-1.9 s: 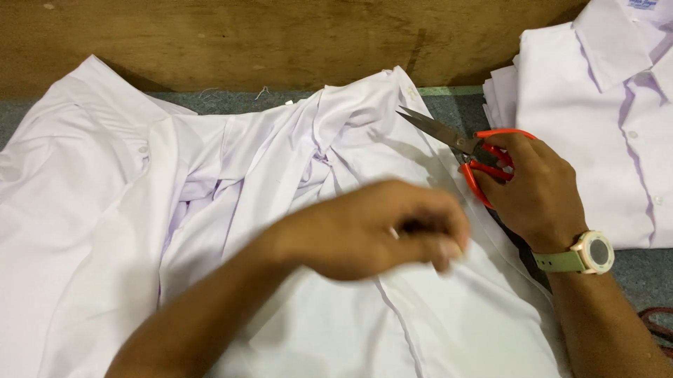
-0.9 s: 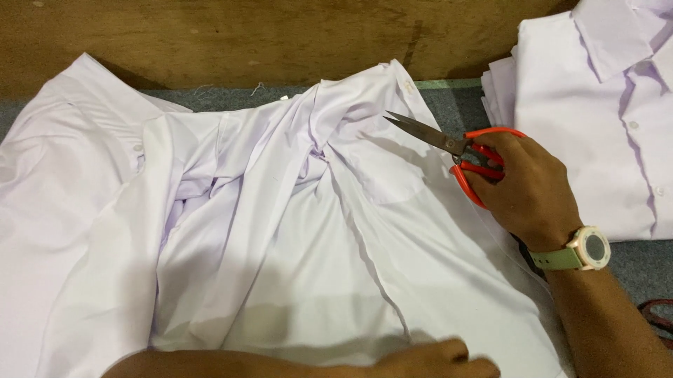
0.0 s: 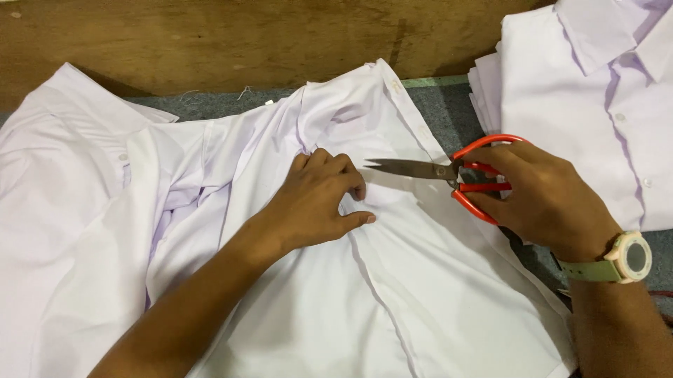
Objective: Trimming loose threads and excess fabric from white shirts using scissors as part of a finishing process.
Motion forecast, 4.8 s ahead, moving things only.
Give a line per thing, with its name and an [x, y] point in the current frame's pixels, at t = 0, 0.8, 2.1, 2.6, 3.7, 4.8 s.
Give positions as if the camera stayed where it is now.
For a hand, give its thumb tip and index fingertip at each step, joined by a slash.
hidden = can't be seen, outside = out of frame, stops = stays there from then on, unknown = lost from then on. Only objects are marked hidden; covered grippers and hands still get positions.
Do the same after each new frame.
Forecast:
red-handled scissors: [447, 172] [452, 159] [447, 195] [439, 202] [410, 247] [428, 196]
unbuttoned white shirt: [305, 254] [319, 251] [324, 249] [318, 248] [306, 243] [306, 243]
left hand: [372, 218]/[360, 200] [365, 200]/[370, 204] [355, 179]/[362, 192] [353, 173]/[358, 186] [330, 187]/[328, 194] outside
right hand: [471, 192]/[464, 159] [474, 167]/[475, 144] [466, 186]/[472, 191] [457, 208]/[449, 182] [431, 260]/[415, 239] [453, 213]/[435, 183]

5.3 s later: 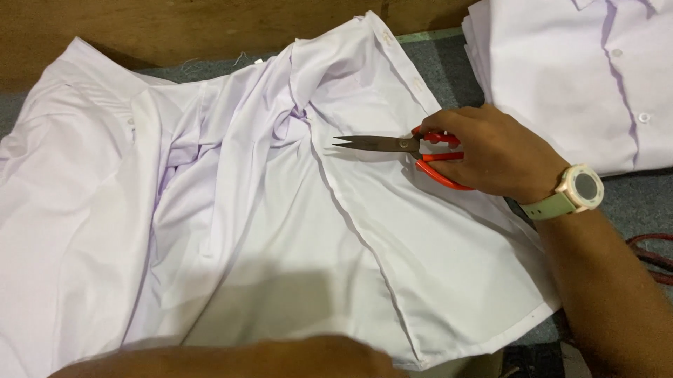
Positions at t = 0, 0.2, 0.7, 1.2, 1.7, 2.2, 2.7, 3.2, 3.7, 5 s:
red-handled scissors: [411, 145] [410, 145] [422, 150] [421, 160] [422, 166] [434, 134] [443, 114] [434, 127] [451, 129] [456, 132]
unbuttoned white shirt: [289, 200] [289, 200] [289, 216] [289, 215] [290, 216] [296, 193] [290, 189] [296, 198] [307, 188] [310, 187]
left hand: outside [316, 217]/[333, 212] [334, 184]/[343, 163] [336, 167]/[338, 167] [324, 156]/[327, 164] [318, 156]/[323, 177] [397, 276]/[393, 285] [376, 344]/[385, 333] [362, 114]/[370, 107] [368, 99]/[371, 100]
right hand: [435, 163]/[421, 134] [429, 164]/[419, 133] [445, 168]/[432, 137] [445, 175]/[423, 146] [443, 182]/[424, 160] [452, 154]/[447, 127] [457, 135]/[459, 105] [446, 146]/[450, 118] [470, 147]/[464, 122] [478, 149]/[474, 126]

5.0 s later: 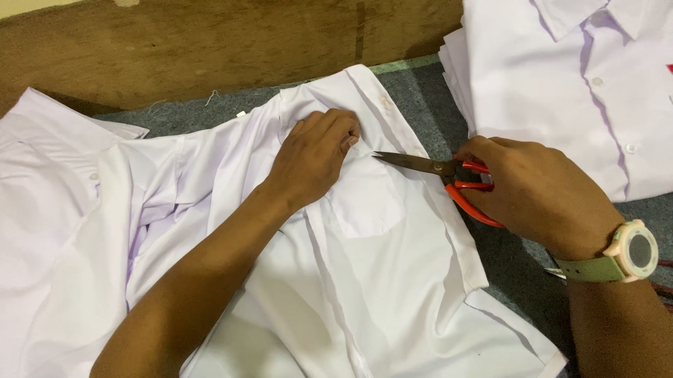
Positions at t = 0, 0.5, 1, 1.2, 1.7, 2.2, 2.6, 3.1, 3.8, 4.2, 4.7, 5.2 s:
red-handled scissors: [444, 168] [437, 170] [437, 170] [436, 171] [427, 159] [420, 153] [416, 152] [412, 150] stops
left hand: [349, 137]/[352, 138] [345, 139]/[350, 143] [343, 141]/[351, 142] [340, 141]/[349, 144] [339, 125]/[342, 129] [339, 123]/[342, 129] [338, 123]/[341, 131] [339, 125]/[339, 132] [340, 124]/[341, 132] [339, 126]/[341, 132] stops
right hand: [468, 187]/[462, 161] [457, 185]/[454, 166] [457, 186]/[454, 168] [457, 187]/[455, 168] [446, 177]/[445, 151] [436, 172]/[437, 145] [434, 171]/[433, 140] [433, 167]/[429, 136] [432, 165]/[428, 136] [432, 166]/[426, 135] [432, 164]/[426, 140] [437, 166]/[429, 135]

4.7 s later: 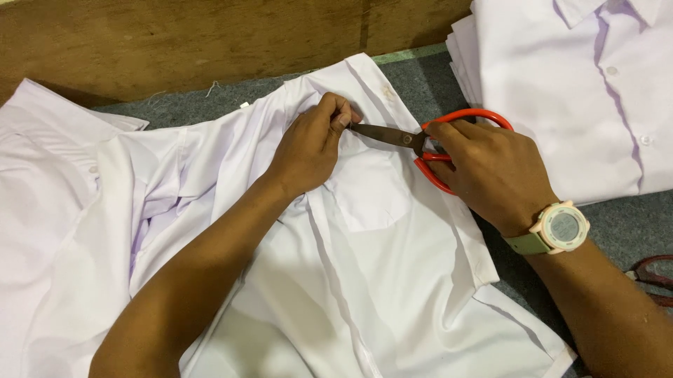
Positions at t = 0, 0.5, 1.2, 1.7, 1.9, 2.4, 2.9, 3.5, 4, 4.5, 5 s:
red-handled scissors: [414, 141] [418, 139] [429, 135] [430, 136] [431, 137] [433, 149] stops
left hand: [343, 116]/[342, 125] [339, 114]/[341, 123] [322, 92]/[320, 98] [241, 31]/[233, 26] [206, 54]/[209, 13] [339, 125]/[345, 116] [346, 134]/[358, 123] [354, 126]/[353, 130] [342, 125]/[346, 131] [351, 127]/[351, 127] [343, 128]/[347, 131]
right hand: [438, 156]/[432, 131] [443, 158]/[436, 126] [453, 158]/[446, 123] [453, 159]/[449, 125] [454, 160]/[449, 127] [453, 166]/[450, 137] stops

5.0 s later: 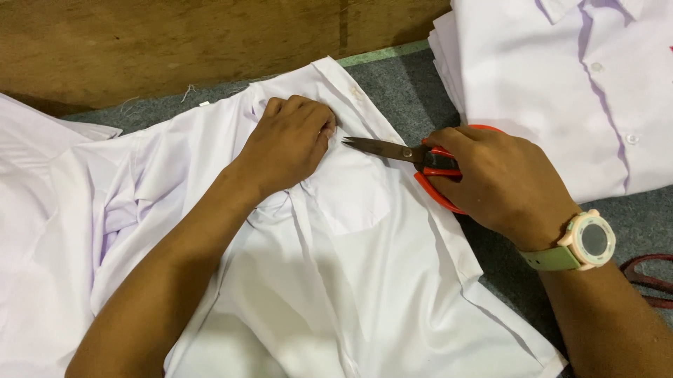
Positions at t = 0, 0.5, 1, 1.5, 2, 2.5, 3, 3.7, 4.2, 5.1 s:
red-handled scissors: [414, 154] [412, 156] [406, 155] [404, 159] [416, 160] [402, 150] [399, 152] [398, 149] [396, 147] [386, 143]
left hand: [322, 132]/[327, 135] [332, 131]/[332, 132] [326, 132]/[326, 134] [322, 129]/[329, 130] [333, 140]/[338, 133] [315, 127]/[327, 116] [322, 121]/[322, 123] [314, 118]/[318, 122] stops
right hand: [435, 172]/[431, 143] [434, 174]/[428, 147] [428, 174]/[421, 149] [427, 174]/[419, 152] [436, 176]/[430, 151] [426, 170]/[417, 145] [418, 171]/[414, 146] [414, 169]/[412, 144] [413, 168]/[412, 143] [405, 163]/[401, 135]

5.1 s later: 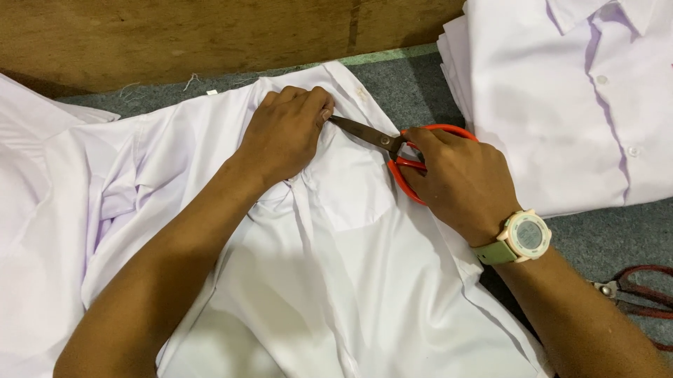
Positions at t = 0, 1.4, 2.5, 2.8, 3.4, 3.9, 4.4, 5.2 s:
red-handled scissors: [391, 144] [404, 139] [445, 120] [449, 119] [480, 102] [542, 72] [523, 79] [516, 83]
unbuttoned white shirt: [268, 231] [276, 232] [276, 232] [276, 232] [276, 232] [276, 232] [282, 215] [291, 234]
left hand: [317, 114]/[321, 117] [195, 42]/[202, 41] [363, 201]/[359, 214] [346, 172]/[348, 180] [370, 158]/[405, 158] [465, 281]/[465, 258] [462, 242]/[449, 244] [325, 15]/outside
right hand: [409, 165]/[406, 136] [419, 166]/[424, 130] [449, 153]/[460, 118] [456, 153]/[463, 114] [478, 136]/[493, 101] [516, 110]/[557, 77] [511, 114]/[535, 81] [507, 118]/[528, 85]

